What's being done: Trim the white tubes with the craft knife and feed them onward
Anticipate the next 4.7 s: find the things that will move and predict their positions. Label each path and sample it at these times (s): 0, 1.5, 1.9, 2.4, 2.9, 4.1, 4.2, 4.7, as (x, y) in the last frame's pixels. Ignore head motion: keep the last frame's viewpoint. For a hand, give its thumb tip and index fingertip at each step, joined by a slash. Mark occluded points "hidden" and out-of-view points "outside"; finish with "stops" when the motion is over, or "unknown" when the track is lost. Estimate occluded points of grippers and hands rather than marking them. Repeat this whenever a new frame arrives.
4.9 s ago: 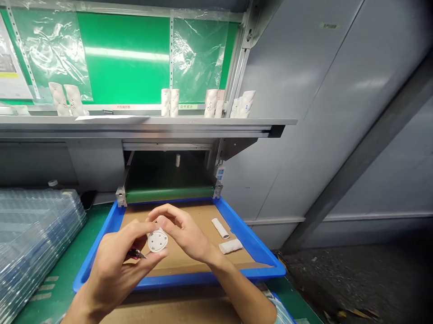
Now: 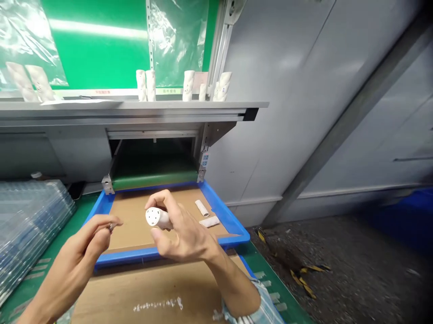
pink craft knife: hidden (124, 221) (123, 222) (123, 214) (125, 216) (123, 224) (121, 223) (123, 209)
white tube: (157, 218) (148, 217) (151, 215) (148, 209) (148, 211) (145, 213) (143, 214) (150, 203)
right hand: (149, 233)/(146, 210) (140, 225)/(134, 208) (139, 221)/(136, 204) (142, 213)/(137, 198) (142, 214)/(135, 201) (140, 218)/(135, 203) (140, 221)/(132, 202) (143, 208)/(141, 193)

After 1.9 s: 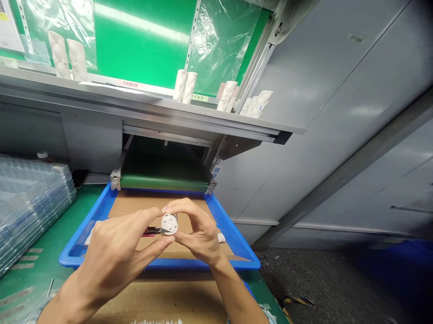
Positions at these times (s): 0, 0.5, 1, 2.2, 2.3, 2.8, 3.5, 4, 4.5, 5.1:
pink craft knife: (147, 231) (146, 220) (146, 223) (146, 233) (143, 231) (148, 215) hidden hidden (137, 218) (144, 210)
white tube: (169, 224) (168, 217) (167, 220) (164, 222) (161, 222) (169, 211) (167, 215) (164, 216) (167, 215) (168, 214)
left hand: (166, 232)/(162, 214) (164, 226)/(154, 211) (163, 225)/(142, 232) (162, 228)/(163, 211) (160, 226)/(164, 210) (151, 218)/(159, 203) (155, 222)/(165, 205) (152, 222)/(164, 208) (153, 217)/(154, 204) (143, 210)/(140, 222)
right hand: (164, 232)/(163, 213) (167, 224)/(165, 205) (167, 225)/(165, 210) (162, 228)/(166, 212) (161, 231)/(162, 210) (165, 216)/(171, 201) (165, 218)/(168, 206) (165, 218)/(164, 208) (165, 219)/(167, 206) (166, 219)/(165, 202)

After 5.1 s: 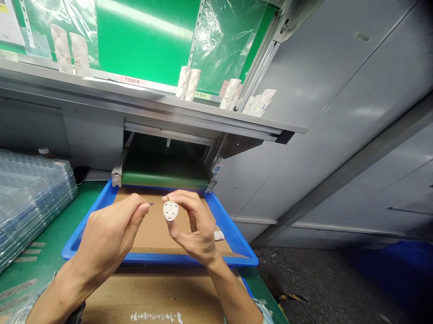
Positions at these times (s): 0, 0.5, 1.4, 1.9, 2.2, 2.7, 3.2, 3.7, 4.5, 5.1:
pink craft knife: (146, 206) (150, 226) (141, 227) (129, 225) (129, 227) (129, 226) (130, 222) (132, 226) (132, 225) (87, 225)
white tube: (170, 211) (169, 222) (165, 214) (170, 217) (174, 208) (173, 205) (170, 204) (169, 208) (169, 206) (169, 211)
left hand: (146, 206)/(143, 218) (168, 227)/(148, 234) (161, 223)/(161, 204) (156, 223)/(157, 208) (157, 218)/(156, 201) (154, 214)/(154, 199) (148, 209)/(151, 200) (146, 213)/(163, 200) (153, 214)/(164, 196) (160, 218)/(158, 200)
right hand: (168, 216)/(168, 199) (175, 221)/(154, 213) (172, 221)/(161, 193) (169, 229)/(165, 207) (176, 220)/(175, 194) (177, 213)/(174, 191) (186, 210)/(174, 188) (189, 214)/(171, 199) (178, 215)/(171, 195) (171, 217)/(169, 204)

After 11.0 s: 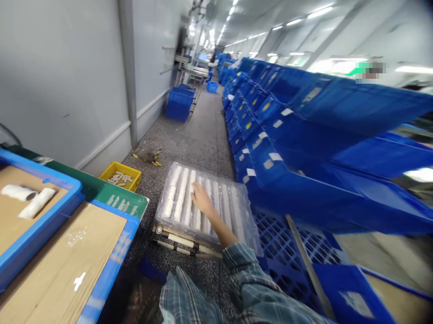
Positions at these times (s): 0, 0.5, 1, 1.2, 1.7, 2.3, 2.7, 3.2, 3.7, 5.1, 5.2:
right hand: (189, 191)/(191, 185) (165, 179)/(160, 172) (108, 196)/(99, 192) (29, 226)/(7, 228) outside outside unknown

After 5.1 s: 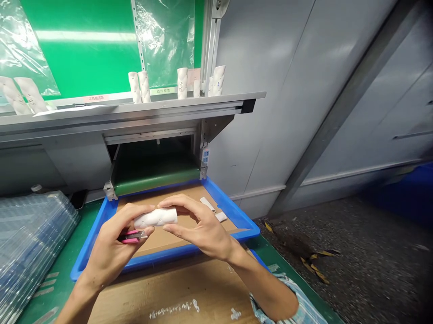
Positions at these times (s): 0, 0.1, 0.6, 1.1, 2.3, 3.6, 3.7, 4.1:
pink craft knife: (132, 238) (132, 238) (130, 236) (128, 236) (139, 235) (142, 236) (143, 236) (146, 236)
white tube: (156, 218) (155, 218) (157, 216) (157, 215) (153, 220) (160, 234) (160, 235) (159, 237)
left hand: (150, 225)/(154, 211) (149, 225)/(154, 210) (149, 223)/(152, 207) (148, 224)/(150, 210) (152, 226)/(150, 220) (158, 240)/(140, 246) (158, 240)/(140, 247) (159, 243)/(143, 245)
right hand: (162, 229)/(157, 206) (162, 229)/(158, 207) (164, 226)/(157, 207) (164, 227)/(160, 200) (156, 228)/(150, 212) (166, 239)/(150, 229) (166, 240)/(150, 230) (167, 240)/(146, 232)

